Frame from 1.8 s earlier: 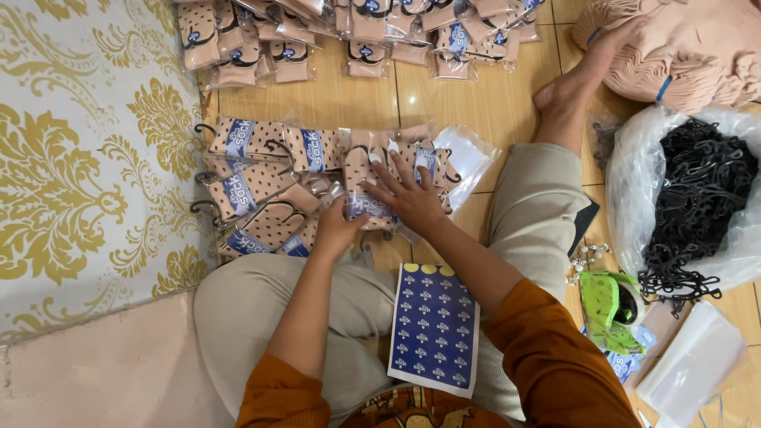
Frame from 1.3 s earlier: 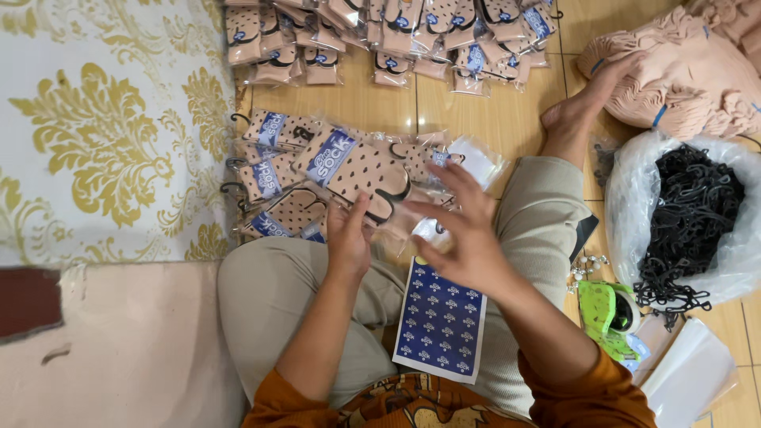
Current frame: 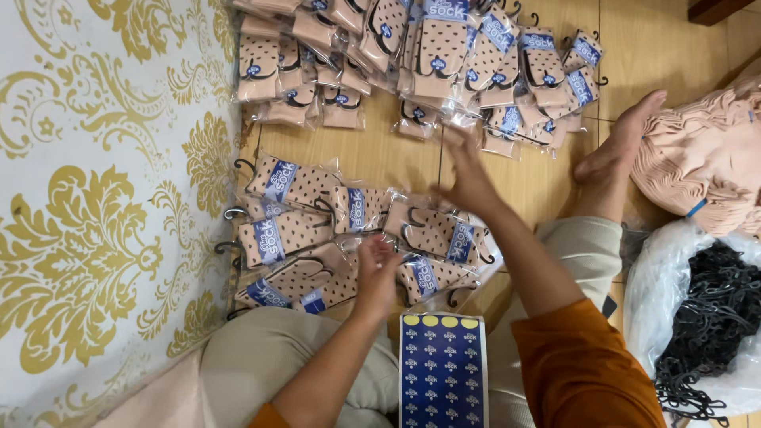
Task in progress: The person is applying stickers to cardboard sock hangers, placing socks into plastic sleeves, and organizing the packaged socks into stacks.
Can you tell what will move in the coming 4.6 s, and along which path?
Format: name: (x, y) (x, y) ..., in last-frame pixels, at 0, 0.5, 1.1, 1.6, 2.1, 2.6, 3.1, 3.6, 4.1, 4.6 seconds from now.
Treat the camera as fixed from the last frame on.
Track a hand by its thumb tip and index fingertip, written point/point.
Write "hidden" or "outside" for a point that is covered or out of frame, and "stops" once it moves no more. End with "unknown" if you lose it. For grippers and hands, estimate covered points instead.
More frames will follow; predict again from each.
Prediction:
packaged dotted beige socks: (434, 233) (450, 213) (426, 201) (388, 35) (382, 60) (382, 60) (382, 60) hidden hidden hidden
packaged dotted beige socks: (435, 277) (435, 277) (435, 277) (435, 277) (443, 281) (431, 230) (423, 207) (386, 47) stops
packaged dotted beige socks: hidden hidden hidden (411, 237) (411, 237) (411, 237) (411, 237) (411, 237) (427, 246) (424, 246)
left hand: (402, 260)/(382, 238) (454, 270)/(438, 271) (406, 253)/(394, 224) (321, 199)/(293, 172) (431, 281)/(444, 257) (426, 236)/(406, 204) (406, 235)/(387, 202) (378, 210)/(351, 182) (412, 267)/(403, 219) (412, 250)/(398, 223)
right hand: (430, 188)/(435, 129) (463, 242)/(465, 234) (438, 250)/(478, 212) (411, 79)/(495, 21) (447, 284)/(445, 228) (452, 263)/(478, 212) (429, 257)/(450, 221) (447, 102)/(472, 77) (435, 252)/(419, 235) (471, 238)/(477, 230)

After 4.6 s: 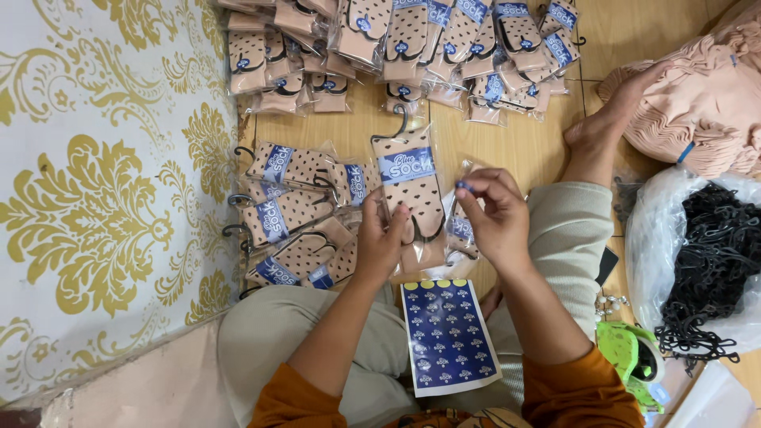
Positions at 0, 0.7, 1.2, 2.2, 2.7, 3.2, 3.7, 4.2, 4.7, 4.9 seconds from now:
blue sticker sheet: (448, 335) (448, 335) (448, 335) (535, 397) outside (481, 423) (465, 364) (442, 327) (448, 323) (448, 323)
packaged dotted beige socks: (411, 196) (435, 197) (385, 31) stops
packaged dotted beige socks: (464, 224) (464, 224) (464, 224) (464, 224) (464, 224) (464, 224) (464, 224) (485, 201) (425, 267) (447, 306)
left hand: (404, 209)/(390, 188) (415, 216)/(404, 190) (316, 173)/(291, 152) (490, 402)/(508, 365) (478, 409)/(473, 417) (478, 373)/(474, 385) (423, 303)/(433, 318) (425, 307)/(418, 274) (441, 284)/(395, 247) (445, 301)/(388, 248)
right hand: (458, 191)/(462, 182) (430, 243)/(433, 211) (391, 55)/(428, 4) (576, 407)/(597, 375) outside (517, 396)/outside (451, 316)/(444, 326) (477, 228)/(463, 206) (518, 319)/(597, 240) (479, 346)/(540, 273)

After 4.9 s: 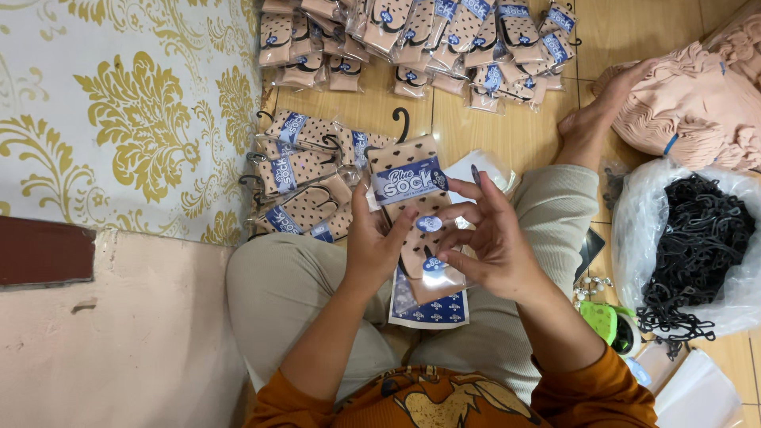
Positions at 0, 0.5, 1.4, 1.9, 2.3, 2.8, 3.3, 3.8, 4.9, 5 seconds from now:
packaged dotted beige socks: (417, 220) (323, 184) (330, 208) (341, 181) outside hidden hidden hidden hidden hidden
packaged dotted beige socks: (366, 147) (375, 152) (354, 203) (361, 181) outside (391, 3) stops
packaged dotted beige socks: (306, 131) (306, 131) (306, 131) (306, 131) (306, 131) (309, 121) (299, 99) (317, 92) outside outside
left hand: (413, 205)/(371, 169) (312, 175)/(251, 161) (312, 173)/(322, 182) (330, 158)/(329, 168) (262, 111)/(241, 114) (258, 110)/(232, 108) (292, 102)/(290, 106) (308, 102)/(298, 96) (296, 98)/(291, 94) (301, 102)/(294, 97)
right hand: (442, 255)/(488, 172) (395, 171)/(378, 139) (376, 205)/(356, 166) (352, 195)/(367, 126) outside (347, 162)/(306, 131) (315, 144)/(294, 103) (340, 127)/(322, 72) outside outside

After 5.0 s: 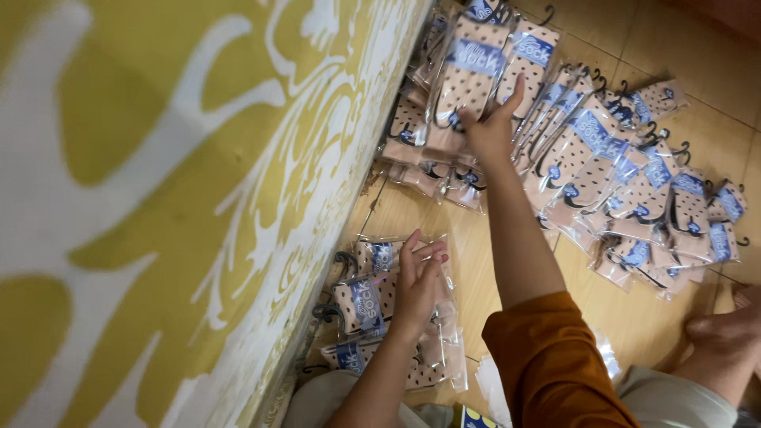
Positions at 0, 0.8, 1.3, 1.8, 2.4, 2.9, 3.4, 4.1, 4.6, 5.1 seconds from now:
blue sticker sheet: (476, 418) (476, 418) (476, 418) (476, 418) (476, 418) (467, 423) outside outside outside outside
packaged dotted beige socks: (372, 303) (404, 300) (495, 299) (505, 299) (534, 137) hidden hidden hidden hidden hidden
left hand: (436, 256)/(421, 231) (364, 263)/(355, 246) (483, 318)/(468, 285) (482, 325)/(472, 282) (472, 298)/(455, 258) outside outside outside outside outside
right hand: (463, 111)/(525, 77) (403, 324)/(397, 257) (528, 355)/(534, 351) (504, 349)/(518, 331) (557, 255)/(578, 231) outside outside outside outside outside

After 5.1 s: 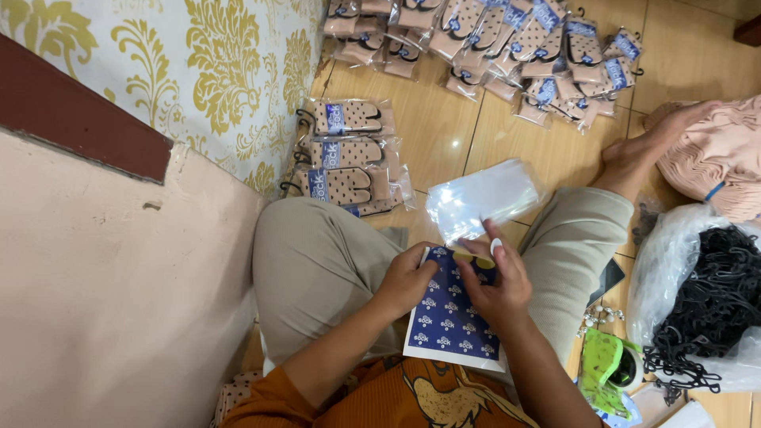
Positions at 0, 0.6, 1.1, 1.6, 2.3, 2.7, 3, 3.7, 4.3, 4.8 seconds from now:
blue sticker sheet: (455, 309) (445, 271) stops
packaged dotted beige socks: (339, 185) (339, 185) (341, 147) (389, 106) (376, 70) (404, 92) (406, 125) (370, 117) (300, 61) (283, 84)
packaged dotted beige socks: hidden hidden hidden hidden hidden (369, 138) (397, 157) (404, 139) (338, 90) (321, 111)
packaged dotted beige socks: hidden hidden hidden (321, 84) (321, 84) (321, 84) (321, 84) (321, 84) (367, 106) (380, 66)
left hand: (434, 263)/(447, 258) (361, 176)/(367, 185) (358, 142)/(352, 174) (418, 146)/(357, 132) (397, 132)/(367, 97) (370, 140)/(371, 137) (384, 148)/(399, 145) (406, 134)/(402, 140) (348, 119)/(336, 115) (327, 119)/(316, 112)
right hand: (459, 260)/(494, 240) (445, 258)/(462, 226) (450, 246)/(456, 220) (461, 172)/(469, 145) (406, 143)/(445, 86) (437, 143)/(505, 92) (435, 159)/(493, 107) (434, 179)/(441, 150) (386, 143)/(382, 102) (396, 106)/(415, 41)

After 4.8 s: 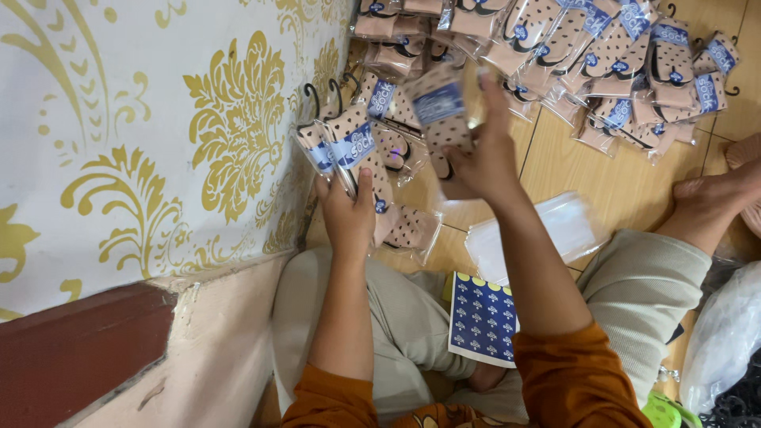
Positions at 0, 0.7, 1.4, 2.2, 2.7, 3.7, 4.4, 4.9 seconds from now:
blue sticker sheet: (484, 320) (484, 320) (484, 320) (484, 320) (484, 320) (484, 320) (481, 306) outside
packaged dotted beige socks: (319, 152) (405, 164) (289, 141) (400, 160) (402, 164) hidden hidden hidden
packaged dotted beige socks: (357, 160) (418, 176) (322, 148) (413, 173) (417, 175) hidden hidden hidden
packaged dotted beige socks: (447, 128) (468, 180) (364, 141) (441, 190) (446, 190) hidden hidden hidden
packaged dotted beige socks: (404, 227) (404, 227) (408, 229) (470, 192) (469, 185) outside outside hidden
left hand: (366, 173)/(349, 158) (452, 194)/(427, 175) (368, 162)/(320, 148) (449, 194)/(427, 172) (458, 195)/(432, 179) (415, 154)/(392, 145) (469, 304)/(466, 266) outside/(583, 412)
right hand: (448, 152)/(484, 78) (471, 223)/(482, 173) (418, 248)/(411, 192) (493, 227)/(478, 197) (471, 229)/(493, 193) outside (499, 320)/(515, 293) outside/(590, 411)

